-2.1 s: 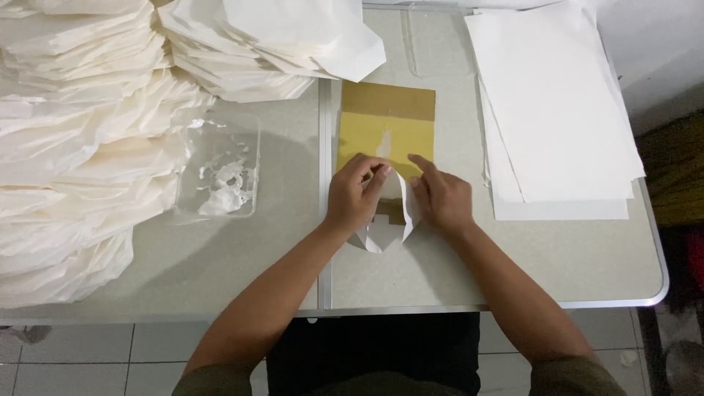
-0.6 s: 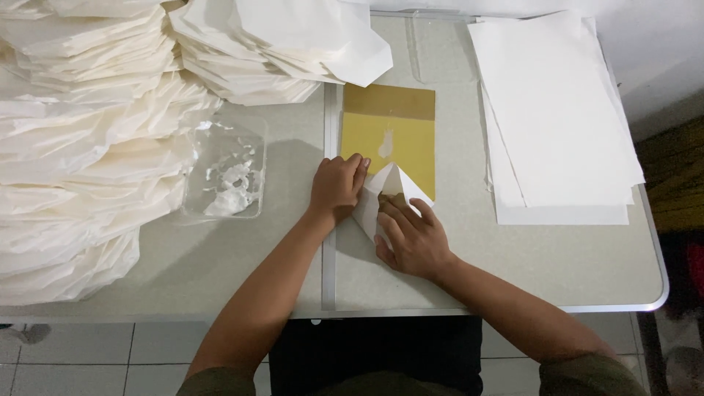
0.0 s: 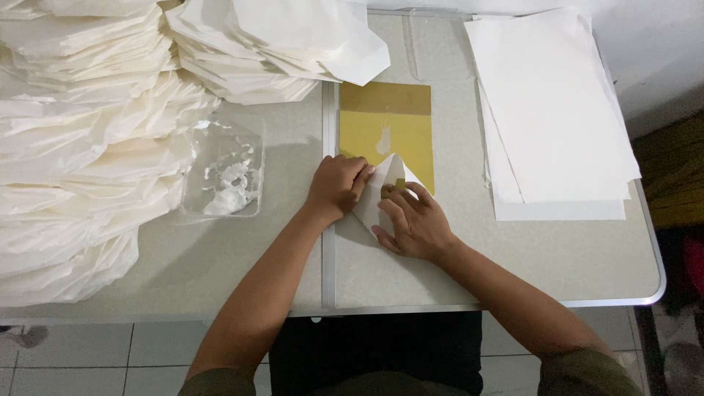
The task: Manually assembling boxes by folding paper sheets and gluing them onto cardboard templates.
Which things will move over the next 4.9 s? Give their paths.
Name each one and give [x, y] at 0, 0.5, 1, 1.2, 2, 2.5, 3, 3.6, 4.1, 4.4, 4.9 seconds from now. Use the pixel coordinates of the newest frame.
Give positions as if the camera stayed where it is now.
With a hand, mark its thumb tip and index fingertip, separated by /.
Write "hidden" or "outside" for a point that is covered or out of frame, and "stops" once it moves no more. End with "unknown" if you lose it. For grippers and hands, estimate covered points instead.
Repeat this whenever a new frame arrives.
left hand: [372, 168]/[364, 182] [382, 175]/[369, 172] [383, 170]/[369, 171] [381, 168]/[369, 173] [378, 183]/[373, 170] [397, 177]/[393, 165] [408, 154]/[401, 160] [398, 154]/[391, 163] [397, 148]/[392, 160] [386, 155]/[381, 168] [365, 163]/[364, 168]
right hand: [375, 228]/[379, 207] [373, 225]/[370, 199] [379, 218]/[372, 193] [379, 218]/[377, 184] [377, 215]/[373, 176] [379, 215]/[378, 176] [382, 207]/[391, 168] [379, 208]/[383, 167] [379, 213]/[381, 177] [411, 171]/[431, 137] [414, 171]/[425, 137]

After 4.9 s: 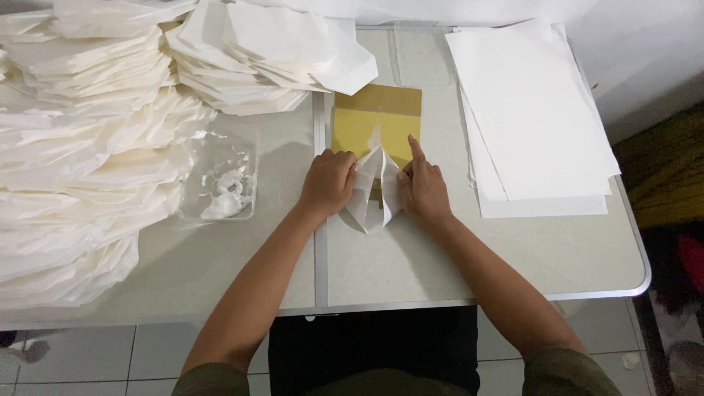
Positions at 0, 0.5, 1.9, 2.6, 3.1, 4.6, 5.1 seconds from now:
left hand: [354, 165]/[354, 170] [358, 166]/[354, 169] [366, 180]/[356, 154] [365, 182]/[358, 153] [365, 182]/[358, 152] [366, 181]/[371, 158] [367, 182]/[373, 158]
right hand: [401, 172]/[410, 140] [403, 167]/[405, 136] [398, 182]/[388, 152] [398, 185]/[388, 147] [398, 186]/[389, 148] [395, 183]/[384, 149] [394, 182]/[380, 153]

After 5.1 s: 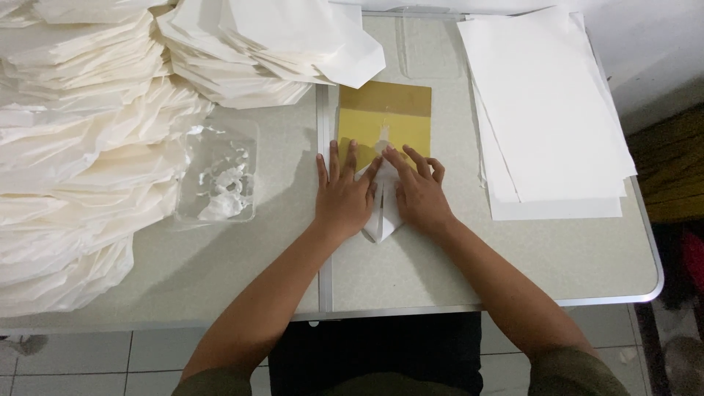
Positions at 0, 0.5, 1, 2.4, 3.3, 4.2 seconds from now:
left hand: [373, 183]/[380, 157] [373, 183]/[379, 160] [362, 178]/[360, 153] [349, 201]/[345, 189] [373, 183]/[377, 161] [378, 184]/[382, 154]

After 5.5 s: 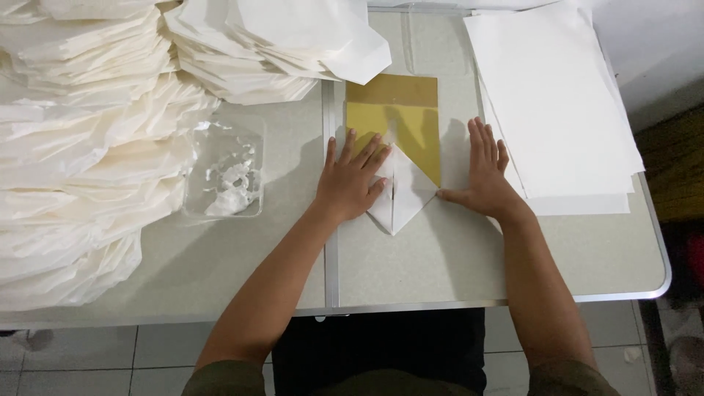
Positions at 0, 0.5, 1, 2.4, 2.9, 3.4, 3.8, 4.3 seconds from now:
left hand: [383, 180]/[388, 149] [383, 179]/[388, 148] [385, 189]/[381, 145] [372, 209]/[367, 144] [378, 186]/[376, 141] [378, 184]/[381, 157] stops
right hand: [434, 196]/[468, 125] [435, 186]/[439, 130] [412, 198]/[395, 147] [411, 197]/[396, 148] [408, 201]/[400, 148] [353, 197]/[348, 160] [211, 241]/[211, 201] [217, 241]/[210, 190]

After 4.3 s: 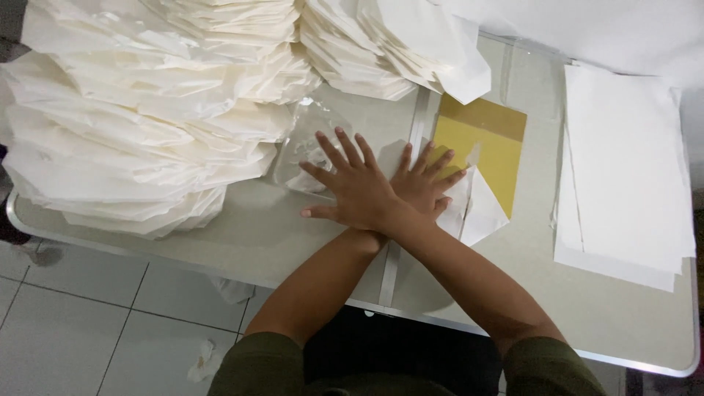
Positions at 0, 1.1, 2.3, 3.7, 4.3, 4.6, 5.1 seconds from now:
white folded paper: [469, 207] [469, 208] [466, 209] [460, 216] stops
left hand: [448, 199]/[464, 173] [454, 199]/[466, 173] [450, 199]/[462, 172] [449, 189]/[446, 181] [446, 192]/[448, 190] [448, 196]/[453, 195] [449, 200]/[451, 198]
right hand: [301, 214]/[303, 164] [480, 224]/[479, 206] [483, 192]/[476, 171] [479, 200]/[491, 166] [477, 208]/[478, 189] [475, 211]/[474, 197] [470, 214]/[470, 196]

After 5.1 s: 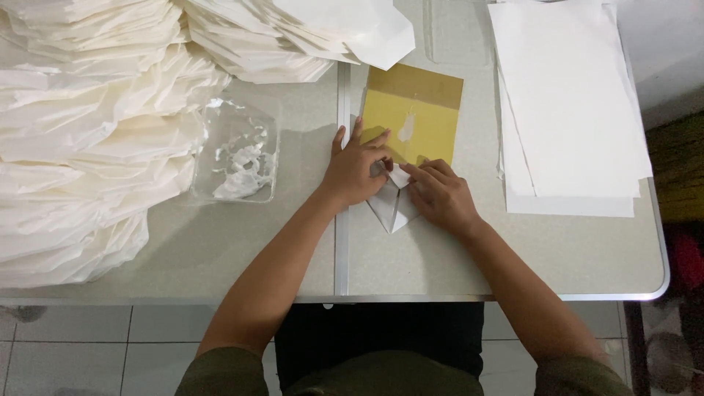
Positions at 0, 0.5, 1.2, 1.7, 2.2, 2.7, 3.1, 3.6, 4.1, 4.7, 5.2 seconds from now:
white folded paper: [397, 194] [396, 193] [396, 194] [396, 194] [396, 194] [396, 194] [396, 194] [396, 195] [396, 193] [391, 184] [397, 177]
left hand: [387, 176]/[389, 173] [390, 184]/[390, 171] [397, 185]/[389, 174] [395, 187]/[388, 171] [393, 184]/[387, 162] [392, 168]/[393, 143] [394, 167]/[393, 145] [395, 167]/[394, 148] [396, 168]/[393, 156] [387, 160]/[377, 156] [388, 146]/[388, 130]
right hand: [410, 187]/[404, 169] [411, 185]/[404, 163] [408, 184]/[403, 157] [402, 187]/[406, 142] [407, 187]/[415, 142] [409, 184]/[403, 170] [403, 199]/[395, 186] [402, 199]/[394, 186] [405, 195]/[397, 189] [409, 217]/[408, 166] [415, 182]/[417, 169]

